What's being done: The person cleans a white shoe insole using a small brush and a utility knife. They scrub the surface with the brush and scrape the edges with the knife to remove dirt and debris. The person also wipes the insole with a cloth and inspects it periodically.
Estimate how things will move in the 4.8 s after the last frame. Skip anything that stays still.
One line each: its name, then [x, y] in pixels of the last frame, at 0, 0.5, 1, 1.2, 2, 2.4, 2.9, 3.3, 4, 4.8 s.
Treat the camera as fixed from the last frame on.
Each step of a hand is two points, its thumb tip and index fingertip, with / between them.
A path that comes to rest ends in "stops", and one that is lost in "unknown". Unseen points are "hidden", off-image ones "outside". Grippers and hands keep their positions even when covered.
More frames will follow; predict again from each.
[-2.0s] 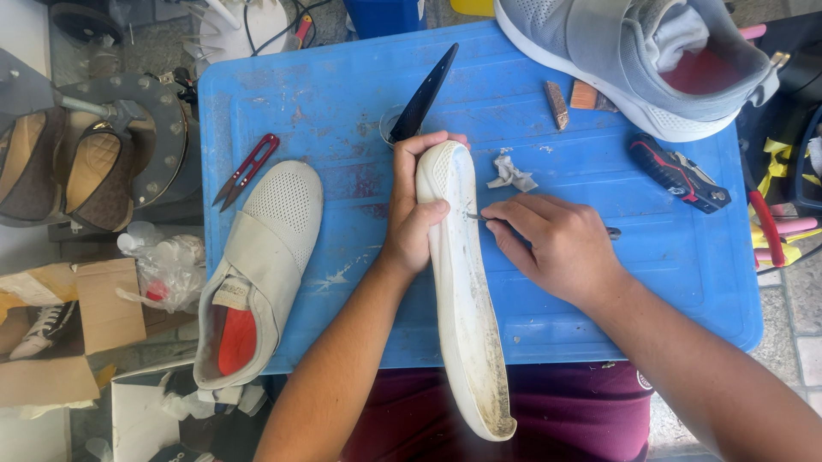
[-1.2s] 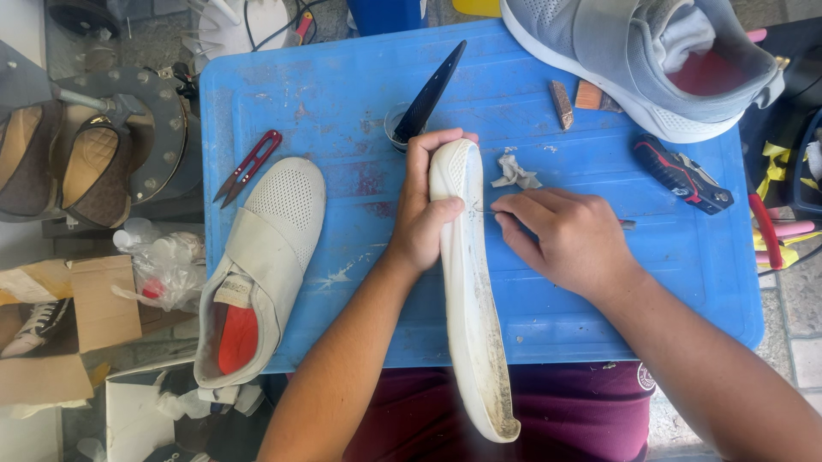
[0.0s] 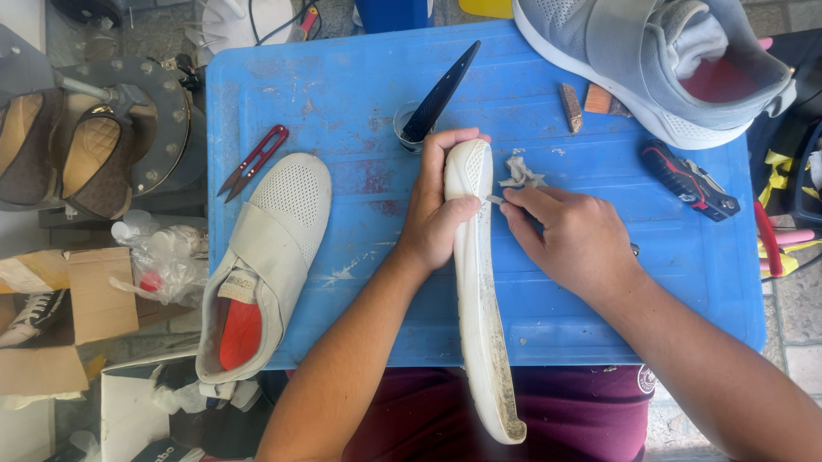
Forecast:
slim utility knife: [552, 223] [553, 228] [551, 232] [551, 232] [550, 233] [549, 234] [553, 243] [560, 251] [565, 277] [570, 287]
right hand: [507, 211]/[511, 200] [504, 216]/[507, 205] [502, 220]/[505, 207] [505, 218]/[507, 207] [504, 218]/[504, 206] [503, 221]/[505, 209] [499, 235]/[502, 222] [509, 247]/[510, 232] [507, 293]/[507, 284] [512, 301]/[515, 293]

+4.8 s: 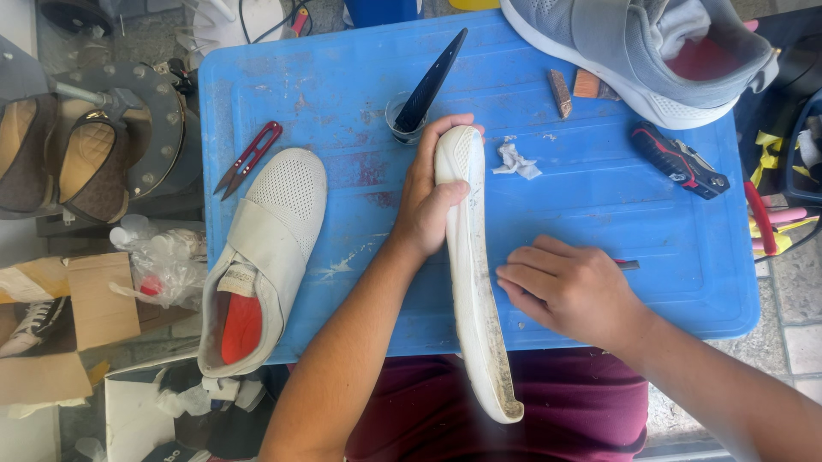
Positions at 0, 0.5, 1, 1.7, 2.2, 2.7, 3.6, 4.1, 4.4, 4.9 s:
white shoe sole: [473, 273] [471, 273] [469, 284] [370, 244] [407, 180] [406, 188] [402, 186] stops
slim utility knife: [563, 269] [566, 288] [573, 247] [446, 161] [478, 121] [516, 101] [517, 146] [537, 237] [522, 217] [568, 89]
small black brush: [430, 82] [430, 82] [430, 82] [424, 89] [468, 60] [468, 60] [461, 152] [486, 245] [477, 218] [493, 97]
small clear plastic cup: [406, 118] [406, 118] [406, 118] [401, 123] [440, 91] [433, 92] stops
left hand: [458, 190]/[466, 118] [456, 189]/[464, 119] [457, 201]/[459, 131] [313, 179]/[327, 130] [362, 101]/[384, 79] [361, 109]/[360, 66] [359, 105]/[362, 70] [358, 108]/[359, 69] [355, 117]/[352, 63] [357, 125]/[349, 59]
right hand: [506, 286]/[509, 278] [506, 306]/[505, 294] [537, 247]/[532, 226] [408, 157]/[418, 70] [440, 123]/[452, 48] [474, 35]/[489, 56] [472, 147]/[476, 141] [501, 245]/[502, 240] [489, 219]/[490, 212] [524, 87]/[523, 92]

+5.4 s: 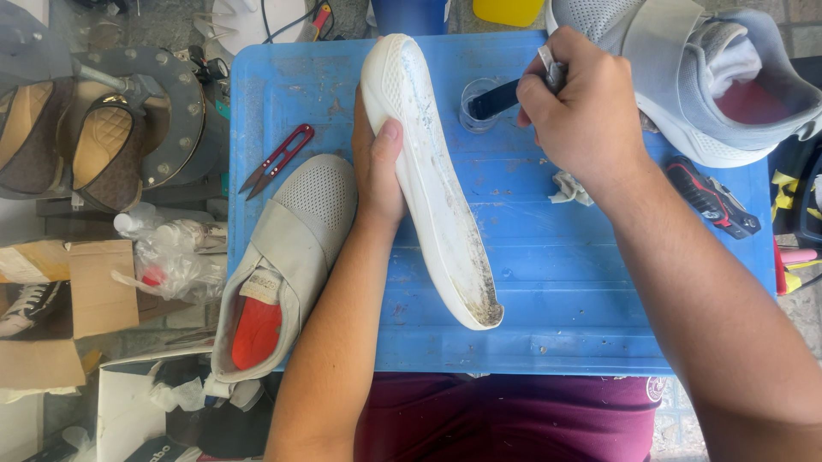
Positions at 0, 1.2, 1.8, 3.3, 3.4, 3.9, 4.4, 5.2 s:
white shoe sole: [430, 184] [429, 180] [432, 181] [434, 209] stops
slim utility knife: [554, 73] [578, 235] [582, 267] [539, 216] [533, 198] [520, 213] [525, 231] [527, 234]
small black brush: [514, 94] [525, 225] [539, 264] [518, 93] stops
left hand: [392, 125]/[385, 65] [390, 141]/[376, 58] [398, 129]/[381, 59] [418, 126]/[422, 73] [419, 126]/[422, 75] [410, 128]/[420, 82] [418, 116]/[418, 75] [431, 148]/[421, 153]
right hand: [533, 76]/[533, 83] [539, 230]/[541, 216] [548, 268]/[552, 256] [486, 226]/[483, 211] [479, 211]/[475, 194] [470, 229]/[473, 219] [475, 239]/[475, 226] [474, 245]/[474, 235]

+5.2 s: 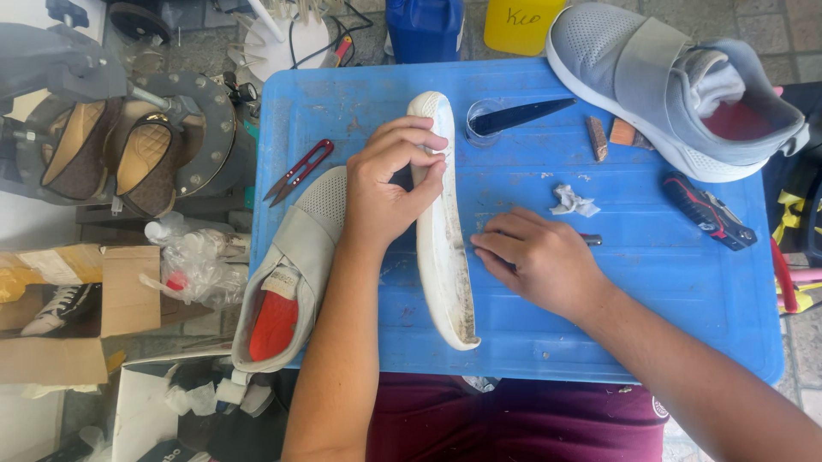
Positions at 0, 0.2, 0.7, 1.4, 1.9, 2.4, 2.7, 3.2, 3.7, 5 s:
white shoe sole: [441, 222] [440, 220] [440, 218] [439, 219] [439, 220] [439, 221] [440, 221] [439, 222] [441, 220] [424, 196]
slim utility knife: [529, 243] [531, 244] [527, 253] [530, 262] [530, 269] [528, 280] [532, 269] [536, 283] [533, 268] [538, 245]
left hand: [440, 161]/[430, 165] [440, 157]/[431, 162] [439, 157]/[429, 161] [436, 157]/[427, 162] [438, 159]/[427, 165] [439, 161]/[428, 167] [437, 160]/[428, 163] [437, 162]/[427, 167] [437, 161]/[430, 166] [405, 137]/[385, 75]
right hand: [479, 252]/[479, 243] [480, 257]/[479, 246] [478, 265]/[478, 252] [478, 269]/[481, 257] [479, 276]/[481, 264] [479, 283]/[481, 273] [481, 274]/[482, 264] [480, 296]/[480, 286] [479, 282]/[481, 273] [482, 260]/[483, 253]

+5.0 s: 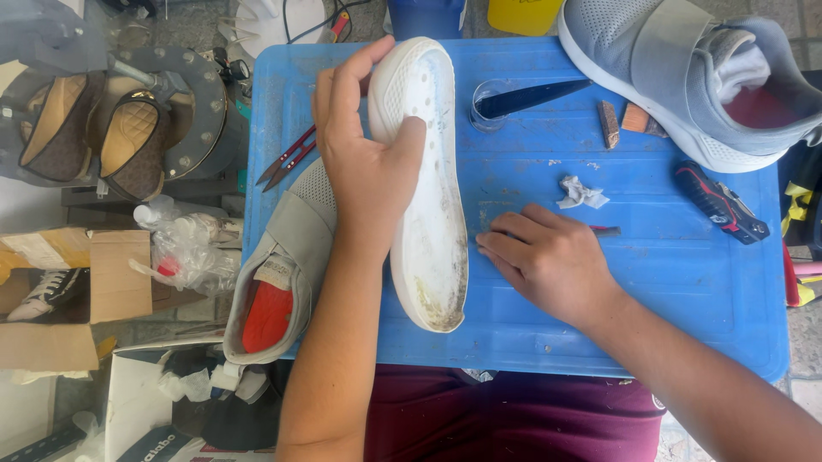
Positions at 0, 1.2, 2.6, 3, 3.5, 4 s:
white shoe sole: [426, 186] [416, 183] [446, 153] [446, 156] [440, 152] [434, 151]
slim utility knife: [546, 237] [552, 246] [549, 221] [551, 228] [556, 223] [558, 225]
left hand: [407, 122]/[386, 53] [388, 163]/[382, 54] [474, 236]/[450, 154] [471, 247]/[451, 151] [466, 233]/[445, 152] [463, 234]/[445, 153]
right hand: [486, 252]/[487, 246] [495, 259]/[493, 249] [500, 245]/[492, 231] [499, 253]/[498, 241] [502, 244]/[505, 237] [502, 245]/[503, 235]

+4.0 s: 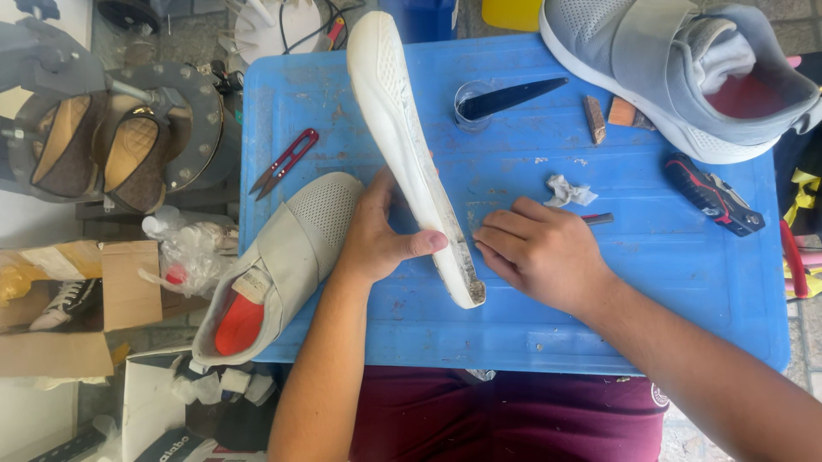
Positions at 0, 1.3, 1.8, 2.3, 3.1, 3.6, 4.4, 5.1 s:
slim utility knife: [539, 230] [537, 223] [527, 191] [533, 196] [545, 229] [549, 240] [551, 268] [557, 277]
left hand: [440, 243]/[425, 162] [434, 236]/[427, 167] [435, 243]/[433, 174] [434, 240]/[431, 171] [436, 242]/[432, 172] [438, 244]/[435, 170] stops
right hand: [485, 252]/[485, 241] [482, 249]/[481, 239] [473, 214]/[470, 201] [476, 219]/[479, 211] [487, 251]/[490, 242] [492, 259]/[496, 252] [494, 288]/[500, 283] [509, 295]/[508, 287]

